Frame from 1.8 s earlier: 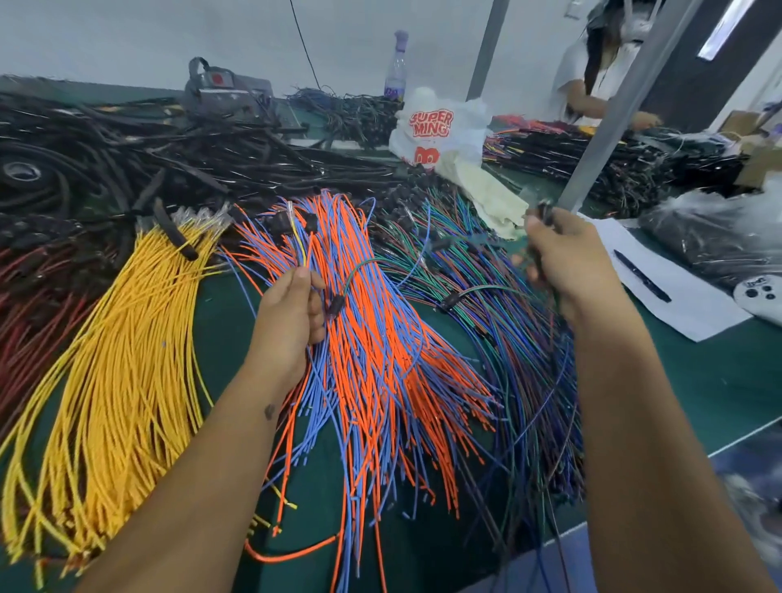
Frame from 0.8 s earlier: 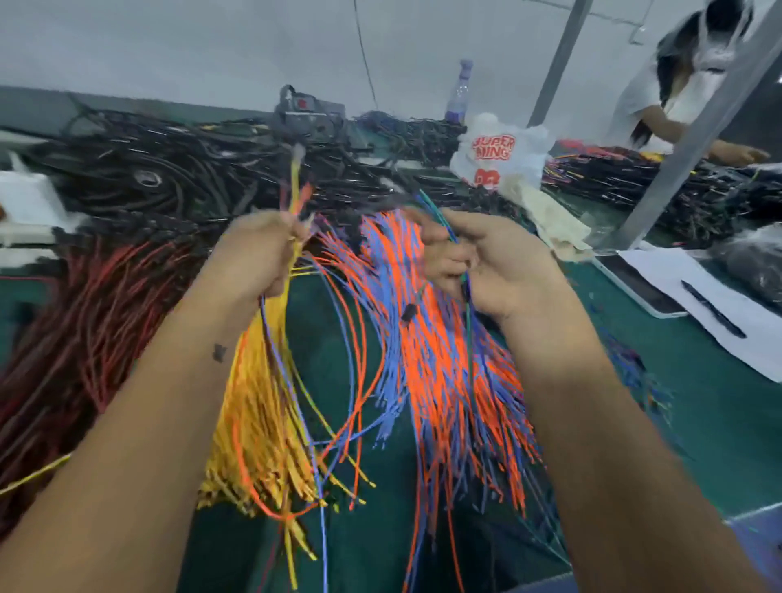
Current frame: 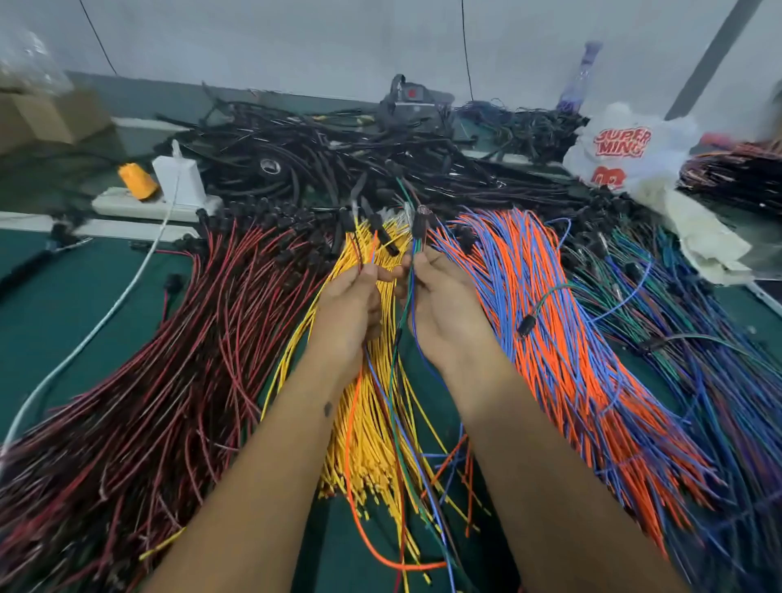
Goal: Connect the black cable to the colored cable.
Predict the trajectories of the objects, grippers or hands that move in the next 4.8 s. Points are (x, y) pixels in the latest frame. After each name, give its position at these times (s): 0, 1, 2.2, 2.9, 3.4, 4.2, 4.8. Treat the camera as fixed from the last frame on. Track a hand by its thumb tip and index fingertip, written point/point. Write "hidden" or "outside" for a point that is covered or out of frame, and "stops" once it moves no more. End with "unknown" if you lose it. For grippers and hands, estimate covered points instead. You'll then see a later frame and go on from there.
bundle of multicolored wires: (376, 367) (394, 369) (439, 291) (506, 297) (540, 298) (553, 305) (549, 304)
left hand: (371, 263)/(392, 277) (408, 284)/(422, 296) (437, 295)/(456, 318) (408, 306)/(414, 296) (406, 302)/(388, 315) (392, 289)/(395, 290) (391, 295)/(392, 287)
right hand: (413, 256)/(408, 255) (412, 269)/(424, 269) (508, 232)/(511, 245) (447, 278)/(437, 288) (473, 277)/(458, 290) (447, 285)/(436, 290) (446, 287)/(433, 293)

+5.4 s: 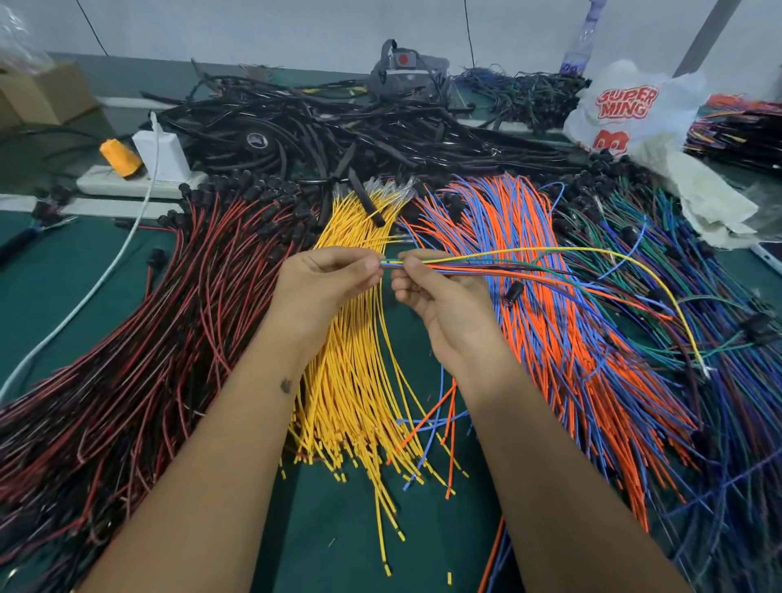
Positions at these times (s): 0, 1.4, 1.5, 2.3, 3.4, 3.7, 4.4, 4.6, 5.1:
bundle of multicolored wires: (538, 265) (546, 267) (544, 264) (556, 272) (552, 270) (543, 262) (544, 262) (549, 260) (554, 265)
black cable sleeve: (362, 194) (362, 194) (362, 194) (354, 177) (299, 231) (245, 250) (251, 259) (257, 245) (221, 255)
left hand: (377, 263)/(378, 253) (392, 268)/(396, 261) (394, 263)/(396, 256) (369, 209)/(370, 220) (343, 238)/(347, 236) (343, 240)/(348, 236) (370, 243)/(351, 230) (368, 242)/(359, 233) (385, 256)/(361, 236)
right hand: (407, 262)/(402, 260) (402, 267)/(399, 267) (406, 262)/(402, 264) (419, 265)/(418, 264) (419, 264)/(418, 265) (415, 255)/(412, 256) (412, 248)/(409, 246) (413, 247)/(409, 245) (424, 246)/(423, 247)

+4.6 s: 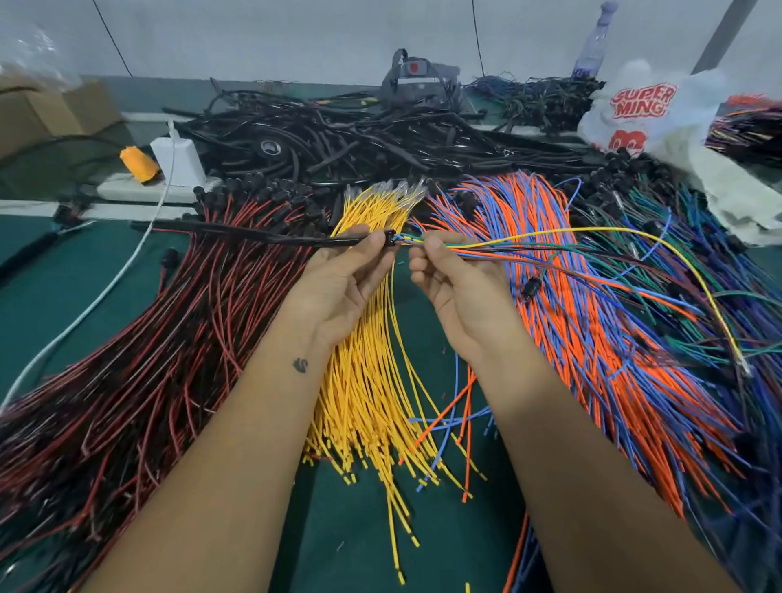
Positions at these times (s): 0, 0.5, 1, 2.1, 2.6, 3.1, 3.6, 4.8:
bundle of multicolored wires: (568, 249) (574, 255) (579, 263) (576, 252) (578, 258) (576, 266) (567, 266) (535, 263)
black cable sleeve: (266, 236) (230, 246) (221, 251) (254, 235) (232, 237) (236, 223) (228, 241) (206, 266)
left hand: (379, 236)/(370, 227) (397, 250)/(371, 230) (394, 248)/(366, 231) (387, 241)/(382, 233) (399, 252)/(386, 232) (408, 263)/(399, 243) (410, 263)/(411, 246) (389, 244)/(386, 235)
right hand: (425, 241)/(421, 238) (436, 240)/(435, 239) (430, 243)/(429, 243) (427, 247)/(424, 249) (426, 247)/(424, 248) (465, 227)/(427, 253) (437, 228)/(431, 243) (495, 215)/(468, 231)

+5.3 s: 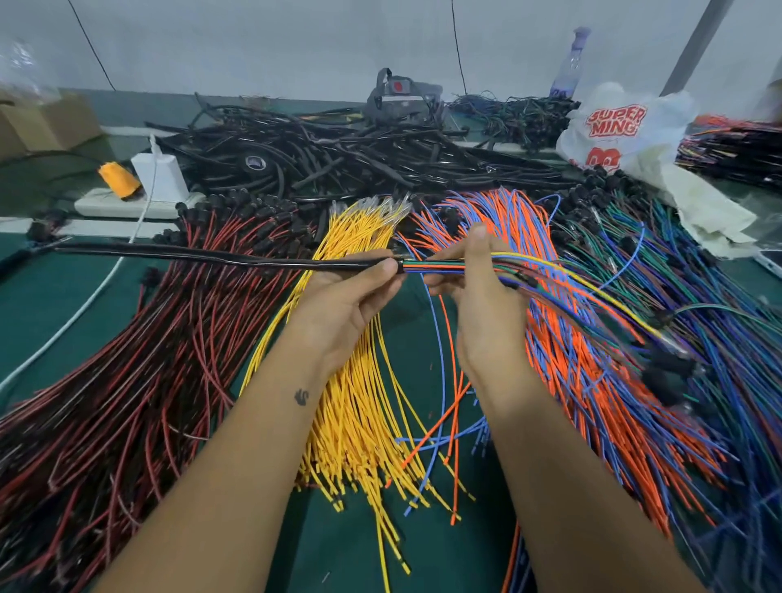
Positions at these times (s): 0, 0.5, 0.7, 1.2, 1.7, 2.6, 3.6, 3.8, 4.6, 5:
bundle of multicolored wires: (525, 270) (475, 271) (492, 272) (510, 267) (499, 274) (483, 274) (479, 275) (438, 254) (436, 260) (437, 262)
black cable sleeve: (226, 258) (204, 297) (206, 289) (218, 265) (229, 262) (213, 277) (217, 275) (211, 302) (220, 293) (223, 298)
left hand: (392, 267)/(392, 256) (372, 257)/(370, 245) (374, 256)/(372, 246) (393, 266)/(395, 259) (407, 274)/(409, 260) (390, 264)/(392, 257) (406, 276)/(406, 260) (378, 260)/(375, 246) (395, 268)/(394, 258) (398, 269)/(398, 261)
right hand: (476, 225)/(443, 253) (423, 249)/(414, 234) (447, 244)/(447, 247) (460, 238)/(461, 249) (434, 248)/(435, 258) (439, 246)/(424, 252) (418, 256)/(417, 258) (437, 250)/(430, 247) (442, 250)/(435, 246) (421, 261)/(417, 254)

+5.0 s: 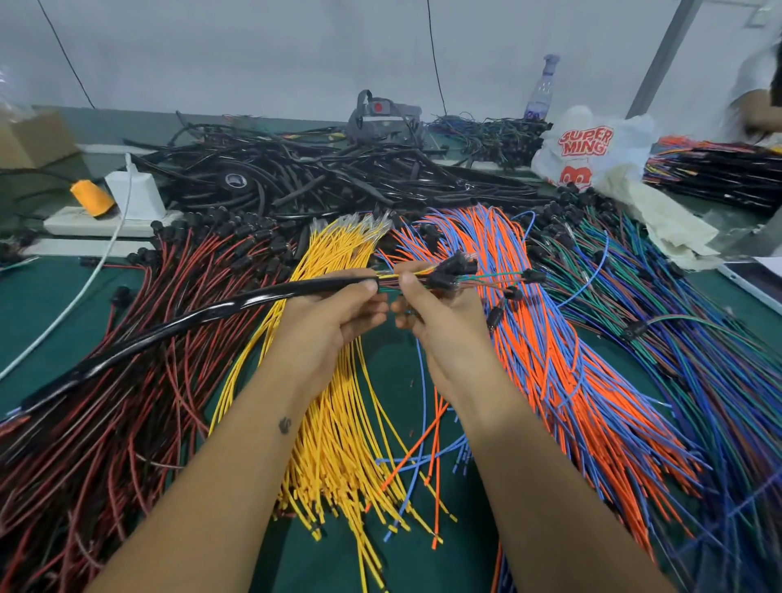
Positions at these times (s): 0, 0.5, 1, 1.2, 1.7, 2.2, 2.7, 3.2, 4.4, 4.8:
bundle of multicolored wires: (415, 278) (391, 274) (385, 272) (386, 270) (393, 278) (414, 292) (406, 297) (409, 294) (384, 272) (382, 274)
black cable sleeve: (195, 318) (178, 320) (172, 319) (173, 321) (184, 314) (210, 303) (209, 301) (207, 302) (185, 308) (188, 306)
left hand: (377, 285)/(376, 277) (353, 279)/(350, 273) (346, 269)/(346, 263) (350, 273)/(351, 262) (359, 274)/(358, 266) (379, 297)/(383, 284) (385, 302)/(391, 287) (383, 292)/(384, 277) (373, 288)/(363, 263) (370, 290)/(362, 264)
right hand: (400, 277)/(395, 270) (427, 255)/(419, 262) (423, 282)/(415, 254) (434, 259)/(424, 249) (426, 251)/(428, 259) (486, 249)/(449, 277) (432, 256)/(402, 281) (391, 282)/(387, 281) (403, 274)/(412, 261) (404, 279)/(395, 273)

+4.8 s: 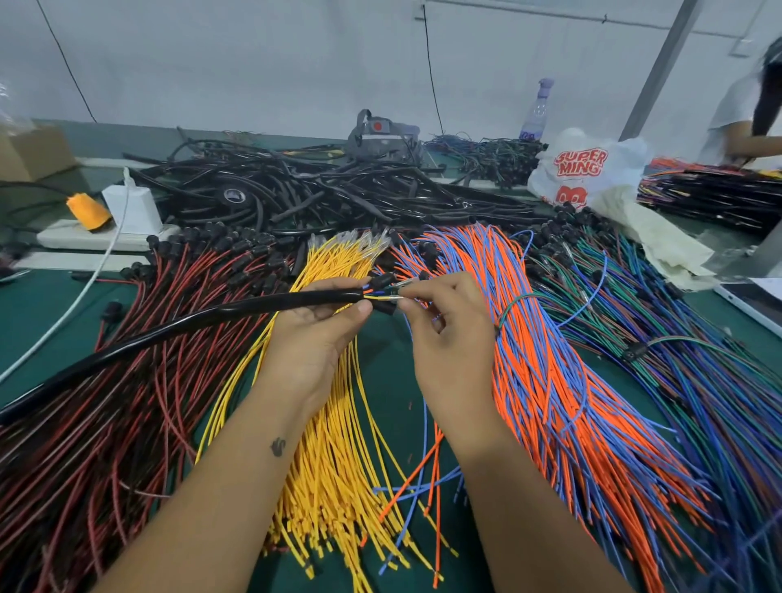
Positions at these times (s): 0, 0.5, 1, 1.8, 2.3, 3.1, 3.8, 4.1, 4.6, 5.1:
bundle of multicolored wires: (381, 293) (385, 295) (381, 298) (385, 297) (380, 289) (381, 290) (386, 293) (390, 299) (368, 221) outside
black cable sleeve: (181, 325) (183, 324) (175, 325) (180, 324) (184, 326) (184, 323) (188, 323) (194, 327) (237, 249) outside
left hand: (369, 309)/(361, 283) (375, 308)/(370, 286) (362, 302)/(354, 291) (363, 299)/(359, 288) (355, 291)/(350, 284) (367, 308)/(355, 282) (374, 303)/(380, 300) (386, 309)/(392, 326) (198, 260)/(198, 271) outside
right hand: (403, 299)/(394, 292) (402, 299)/(394, 293) (412, 297)/(405, 291) (417, 291)/(405, 285) (425, 291)/(412, 270) (419, 289)/(413, 284) (390, 305)/(399, 277) (393, 317)/(394, 279) (360, 247)/(374, 188) (60, 336)/outside

